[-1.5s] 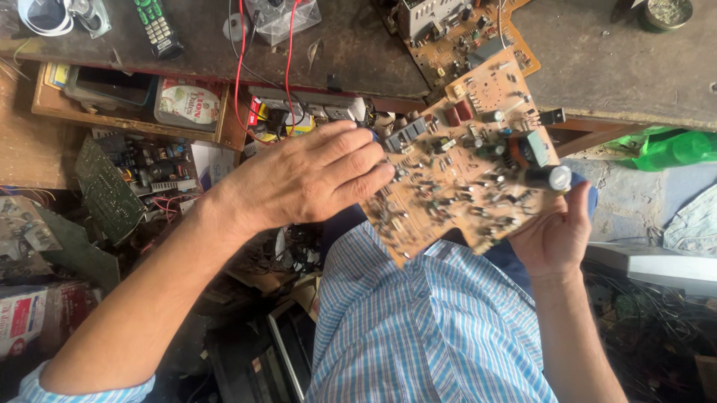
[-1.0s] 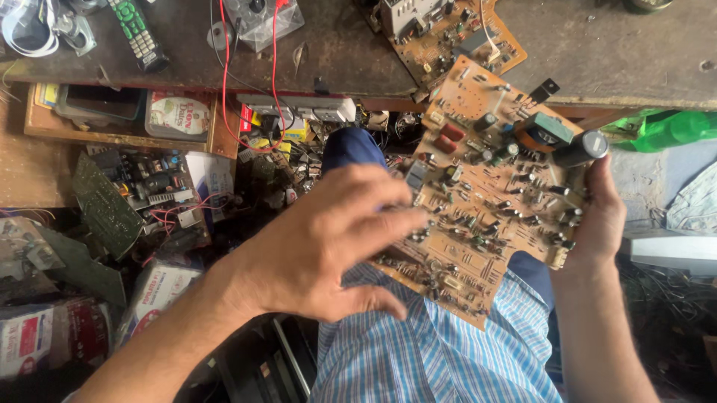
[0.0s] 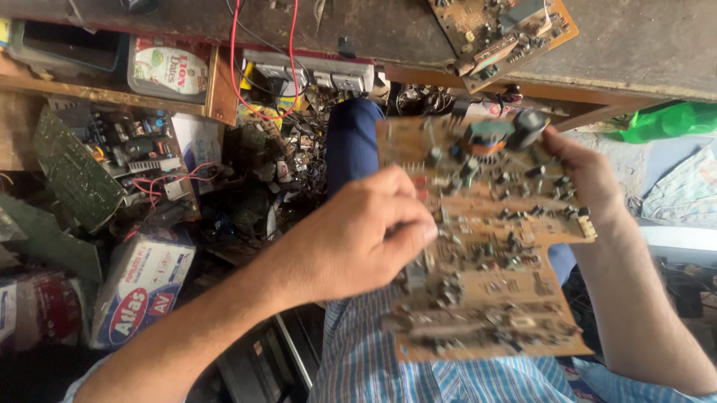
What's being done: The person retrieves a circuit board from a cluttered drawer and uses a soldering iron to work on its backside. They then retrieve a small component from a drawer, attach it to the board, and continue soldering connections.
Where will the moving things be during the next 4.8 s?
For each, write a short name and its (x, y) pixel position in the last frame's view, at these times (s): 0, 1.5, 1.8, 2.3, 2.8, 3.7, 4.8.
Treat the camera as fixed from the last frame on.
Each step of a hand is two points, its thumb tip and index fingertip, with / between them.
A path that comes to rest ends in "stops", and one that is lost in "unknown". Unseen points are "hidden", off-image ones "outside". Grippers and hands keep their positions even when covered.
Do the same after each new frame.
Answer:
large green and tan circuit board: (484, 237) (308, 12) (336, 68) (411, 8) outside (517, 3) (503, 8)
yellow-handled soldering iron: hidden hidden hidden hidden hidden (593, 191) (716, 8)
wooden tool drawer: hidden (519, 75) (534, 98) (576, 89) stops
left hand: (428, 241)/(422, 239) outside (244, 56)/(283, 49) (328, 13)/(348, 15) outside/(439, 10) (459, 44)/(459, 53) (446, 41)/(455, 29)
right hand: (551, 129)/(525, 130) (477, 31)/(462, 44) (499, 58)/(496, 80) (468, 161)/(486, 140) (466, 96)/(474, 87) (613, 172)/(586, 162) outside

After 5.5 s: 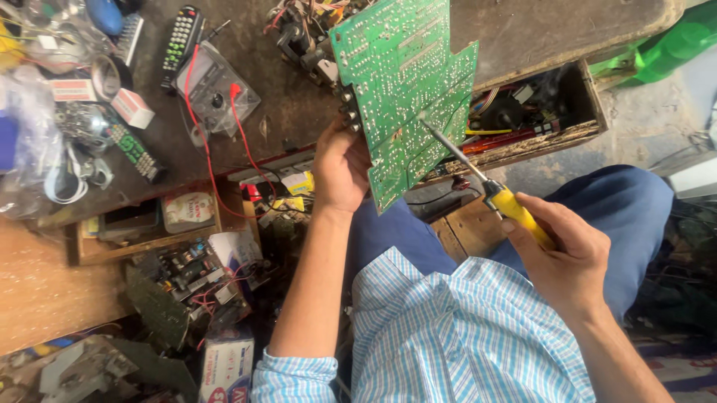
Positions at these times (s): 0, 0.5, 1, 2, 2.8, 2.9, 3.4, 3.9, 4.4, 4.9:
large green and tan circuit board: (409, 84) (391, 80) (382, 78) (383, 80) (399, 72) (400, 74) (403, 70) (402, 70) (402, 69) (395, 69)
yellow-handled soldering iron: (500, 197) (458, 176) (449, 167) (454, 165) (591, 97) (551, 121) (475, 149) (467, 154) (471, 154) (460, 145)
left hand: (356, 125)/(366, 102) (346, 117)/(355, 97) (337, 115)/(350, 98) (339, 121)/(349, 103) (355, 120)/(364, 97) (354, 114)/(364, 97) (355, 110)/(366, 91) (354, 115)/(364, 99) (353, 117)/(364, 101) (344, 106)/(359, 93)
right hand: (509, 225)/(521, 199) (470, 202)/(475, 174) (463, 191)/(464, 166) (473, 188)/(470, 160) (600, 121)/(614, 99) (569, 143)/(580, 117) (494, 168)/(497, 145) (484, 172)/(482, 147) (486, 173)/(486, 147) (478, 164)/(477, 140)

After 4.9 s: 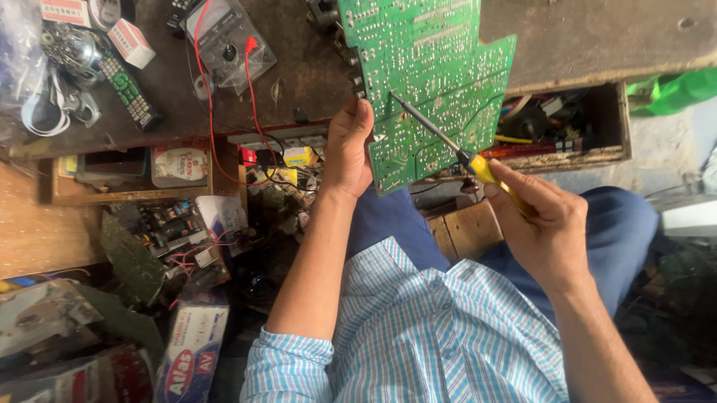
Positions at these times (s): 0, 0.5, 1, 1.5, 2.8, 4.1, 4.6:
large green and tan circuit board: (426, 73) (425, 58) (431, 68) (434, 66) (431, 62) (440, 53) (441, 52)
yellow-handled soldering iron: (477, 167) (480, 155) (487, 157) (494, 146) (642, 98) (509, 129) (508, 130)
left hand: (365, 102)/(382, 91) (366, 94)/(383, 78) (370, 93)/(388, 83) (372, 94)/(388, 85) (369, 93)/(385, 82) (379, 86)/(395, 72) (378, 85)/(397, 72)
right hand: (492, 190)/(496, 164) (494, 177)/(500, 150) (502, 177)/(507, 151) (507, 165)/(510, 145) (648, 126)/(660, 112) (526, 147)/(527, 128) (527, 151)/(530, 123)

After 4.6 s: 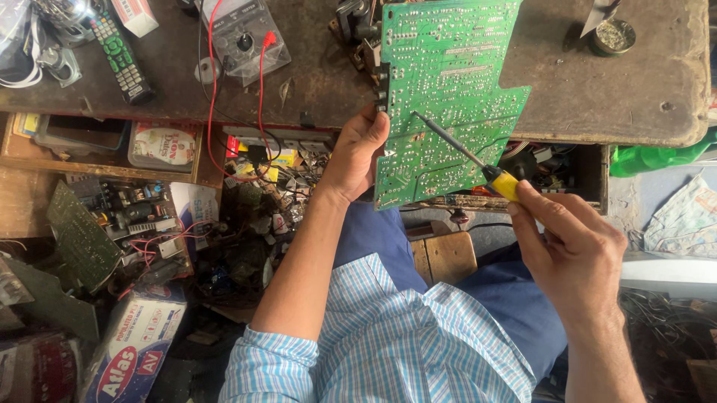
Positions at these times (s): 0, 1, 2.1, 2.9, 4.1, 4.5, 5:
yellow-handled soldering iron: (502, 182) (501, 183) (495, 183) (486, 188) (489, 190) (631, 163) (668, 86)
right hand: (516, 206)/(523, 181) (514, 205)/(522, 181) (508, 206)/(515, 184) (502, 209)/(508, 186) (506, 215)/(512, 190) (640, 182)/(652, 175) (691, 95)/(701, 85)

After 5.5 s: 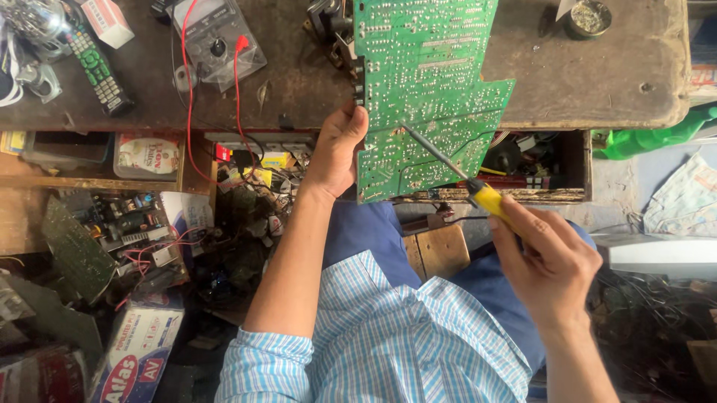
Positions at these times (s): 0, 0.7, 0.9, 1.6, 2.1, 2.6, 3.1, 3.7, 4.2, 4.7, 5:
yellow-handled soldering iron: (485, 196) (474, 178) (473, 178) (472, 176) (472, 181) stops
right hand: (500, 220)/(510, 197) (486, 200)/(495, 180) (483, 198)/(494, 181) (482, 195)/(492, 177) (483, 203)/(492, 181) stops

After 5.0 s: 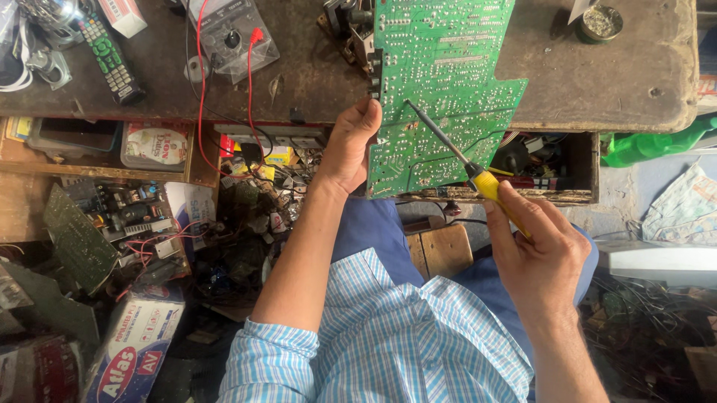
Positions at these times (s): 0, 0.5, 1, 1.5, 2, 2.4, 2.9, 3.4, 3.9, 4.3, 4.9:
large green and tan circuit board: (443, 82) (442, 82) (442, 82) (445, 81) (445, 83) (445, 81) (445, 82) (451, 92) stops
yellow-handled soldering iron: (483, 180) (482, 182) (482, 181) (481, 183) (479, 183) (478, 183) (477, 185) (484, 195) stops
left hand: (376, 105)/(395, 99) (375, 104)/(394, 97) (375, 104)/(395, 96) (378, 104)/(397, 99) (376, 105)/(395, 101) (377, 103)/(397, 96) (372, 106)/(394, 99) (400, 111)/(407, 88) (404, 115)/(410, 92) (403, 113)/(408, 90) (399, 109)/(405, 97)
right hand: (493, 202)/(502, 182) (492, 204)/(504, 183) (491, 200)/(502, 181) (491, 206)/(501, 186) (488, 203)/(499, 184) (488, 206)/(499, 184) (487, 208)/(499, 187) (492, 217)/(505, 197) stops

